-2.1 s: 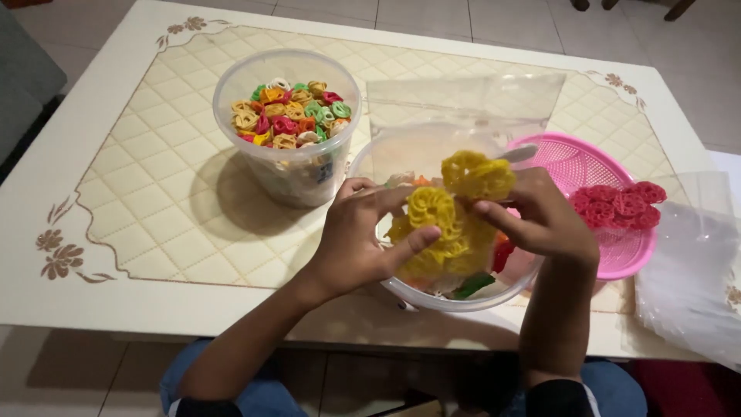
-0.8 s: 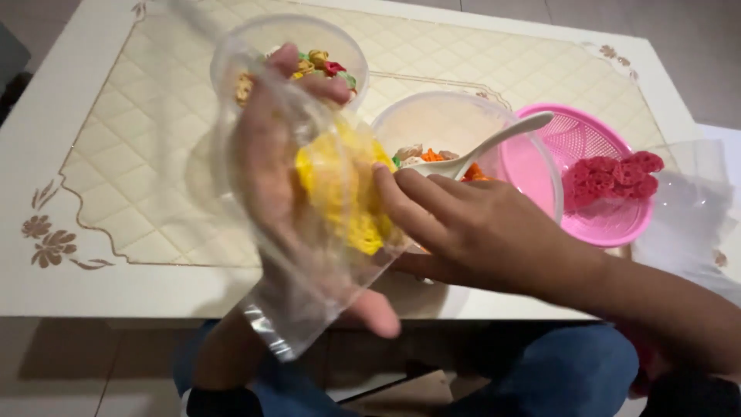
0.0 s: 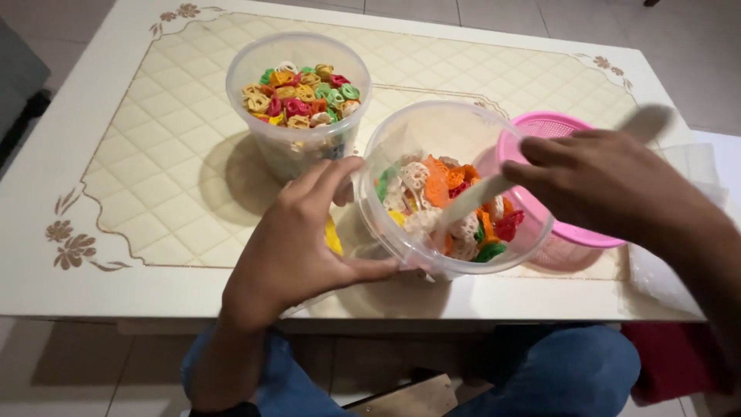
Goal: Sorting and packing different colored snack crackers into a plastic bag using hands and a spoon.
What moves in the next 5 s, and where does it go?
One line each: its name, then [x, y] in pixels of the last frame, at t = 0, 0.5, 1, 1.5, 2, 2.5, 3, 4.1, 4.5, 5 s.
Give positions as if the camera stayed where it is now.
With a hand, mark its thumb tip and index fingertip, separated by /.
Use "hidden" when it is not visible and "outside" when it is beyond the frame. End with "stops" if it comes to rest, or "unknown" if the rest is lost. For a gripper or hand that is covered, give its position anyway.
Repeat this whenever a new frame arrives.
clear plastic bag of yellow crackers: [338, 241] [369, 245] [376, 241] [375, 245] [372, 250] stops
white plastic spoon: [492, 188] [458, 159] [471, 137] [471, 111] [434, 161] [480, 165] [439, 158] [491, 169] [458, 191] [456, 187]
yellow flower-shaped cracker: hidden hidden hidden [417, 233] [417, 233] hidden hidden [462, 246] [448, 249] [451, 251]
left hand: [400, 277]/[369, 164] [408, 298]/[393, 179] [412, 300]/[399, 179] [415, 309]/[397, 183] [414, 311]/[403, 191] stops
right hand: [544, 195]/[507, 172] [512, 161]/[463, 144] [442, 171]/[433, 179] [426, 168]/[420, 177] [433, 183]/[443, 187] [502, 151]/[481, 155] [447, 157]/[432, 150] [500, 154]/[489, 159] [468, 185]/[457, 186] [463, 185]/[467, 187]

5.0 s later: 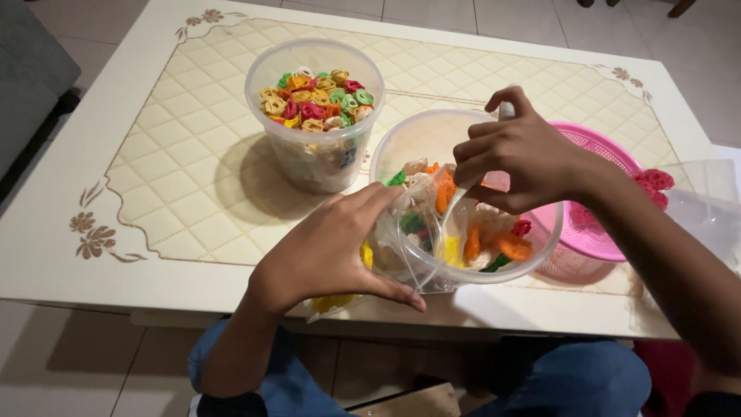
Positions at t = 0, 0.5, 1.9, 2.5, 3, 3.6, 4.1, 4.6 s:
clear plastic bag of yellow crackers: [380, 250] [384, 253] [385, 237] stops
white plastic spoon: [463, 191] [468, 200] [487, 133] [468, 154] [495, 174] [450, 154] [461, 158] [487, 172]
yellow flower-shaped cracker: hidden hidden [429, 215] [429, 215] [429, 215] hidden hidden [461, 218]
left hand: [418, 313]/[409, 191] [439, 288]/[409, 191] [440, 254]/[404, 168] [438, 258]/[405, 178] [440, 261]/[402, 177] [441, 269]/[401, 194] [443, 270]/[388, 212] [445, 271]/[394, 206]
right hand: [471, 190]/[475, 192] [480, 199]/[504, 192] [534, 116]/[519, 112] [522, 151]/[465, 138] [502, 182]/[465, 177] [468, 156]/[455, 154] [480, 151]/[477, 161] [498, 165]/[502, 164]

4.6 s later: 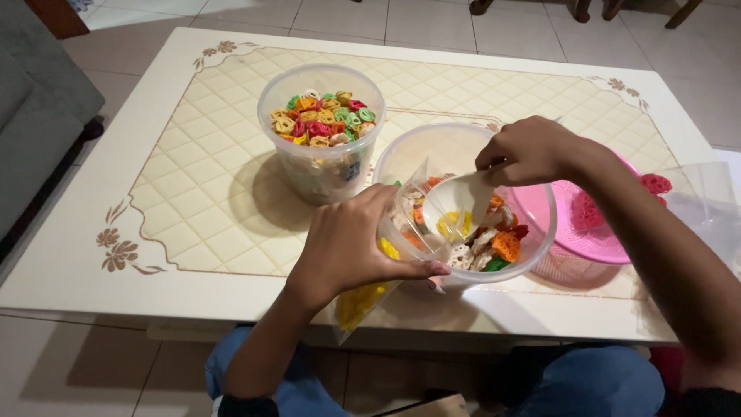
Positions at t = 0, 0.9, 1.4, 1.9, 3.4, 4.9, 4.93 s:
clear plastic bag of yellow crackers: [391, 246] [399, 242] [397, 238] [447, 215] [467, 170] [480, 163] [480, 161]
white plastic spoon: [484, 183] [518, 136] [541, 157] stops
yellow flower-shaped cracker: [454, 224] [398, 234] [379, 218] hidden hidden hidden hidden
left hand: [443, 276]/[395, 216] [455, 262]/[404, 200] [444, 259]/[393, 182] [428, 244]/[402, 158] [451, 218]/[441, 193] [456, 222]/[434, 196] [455, 219]/[434, 193]
right hand: [495, 176]/[500, 175] [531, 140]/[528, 150] [435, 272]/[421, 249] [474, 202]/[462, 194] [472, 206]/[480, 212] [466, 223]/[482, 210] [467, 220]/[481, 208]

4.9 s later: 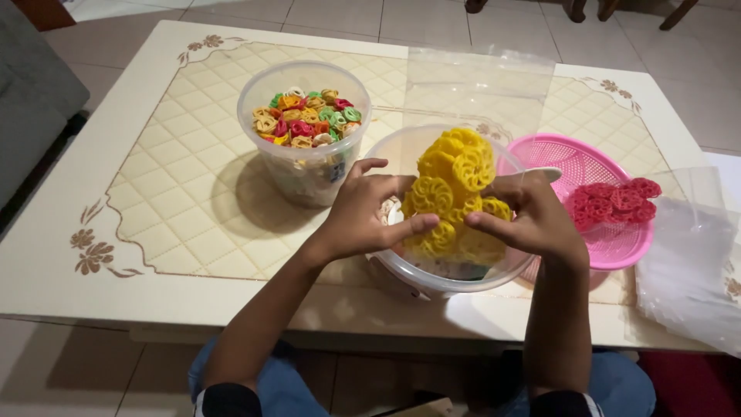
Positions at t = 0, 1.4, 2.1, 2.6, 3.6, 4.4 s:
clear plastic bag of yellow crackers: [463, 169] [474, 184] [482, 188] [465, 158] [454, 167] [466, 136]
left hand: [436, 229]/[416, 201] [438, 227]/[437, 189] [446, 225]/[438, 190] [431, 192]/[405, 179] [430, 214]/[429, 169] [433, 204]/[413, 203]
right hand: [450, 229]/[464, 217] [464, 217]/[468, 165] [458, 227]/[458, 168] [460, 213]/[452, 163] [451, 232]/[454, 190] [455, 239]/[457, 214]

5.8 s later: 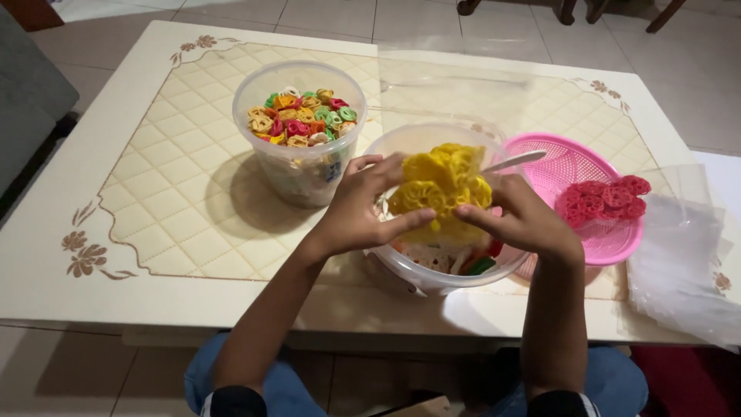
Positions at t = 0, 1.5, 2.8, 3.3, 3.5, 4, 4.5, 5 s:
clear plastic bag of yellow crackers: [447, 160] [428, 172] [417, 132] [414, 131] [414, 134] [401, 141] [502, 130] [508, 139]
left hand: [432, 221]/[427, 174] [416, 185]/[402, 136] [417, 174]/[398, 137] [422, 178]/[395, 132] [421, 182]/[395, 135] [415, 196]/[385, 162] [327, 183]/[377, 133] [413, 204]/[402, 145]
right hand: [450, 216]/[455, 218] [477, 184]/[469, 151] outside/[707, 349] unknown

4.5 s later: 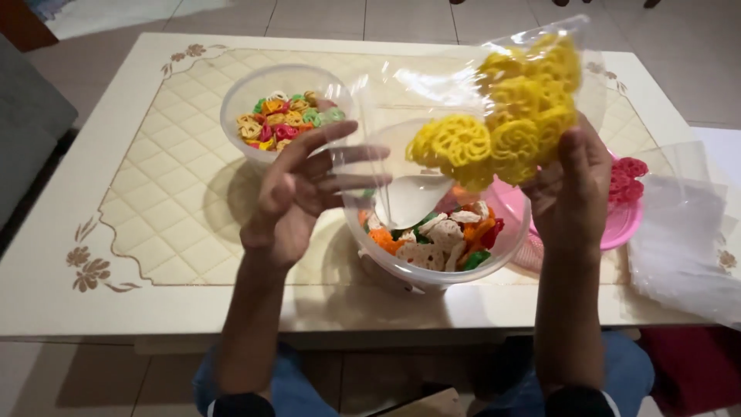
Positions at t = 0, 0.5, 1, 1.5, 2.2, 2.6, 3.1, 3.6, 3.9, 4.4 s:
clear plastic bag of yellow crackers: [480, 122] [487, 130] [478, 141] [471, 169] [364, 125] [424, 141] [444, 173] [446, 174] stops
left hand: [303, 187]/[354, 133] [397, 201]/[383, 143] [414, 207]/[403, 172] [394, 201]/[392, 178] [357, 173]/[305, 108] [400, 184]/[385, 137] [409, 204]/[417, 161] [414, 207]/[415, 161] [418, 209]/[416, 163] [419, 211]/[418, 164]
right hand: [564, 135]/[536, 119] [517, 138]/[526, 97] [514, 116]/[516, 107] [539, 148]/[513, 130] [457, 187]/[452, 214] [468, 150]/[463, 130] [513, 147]/[502, 158] [519, 135]/[505, 145] [519, 133]/[506, 152] [533, 132]/[514, 138]

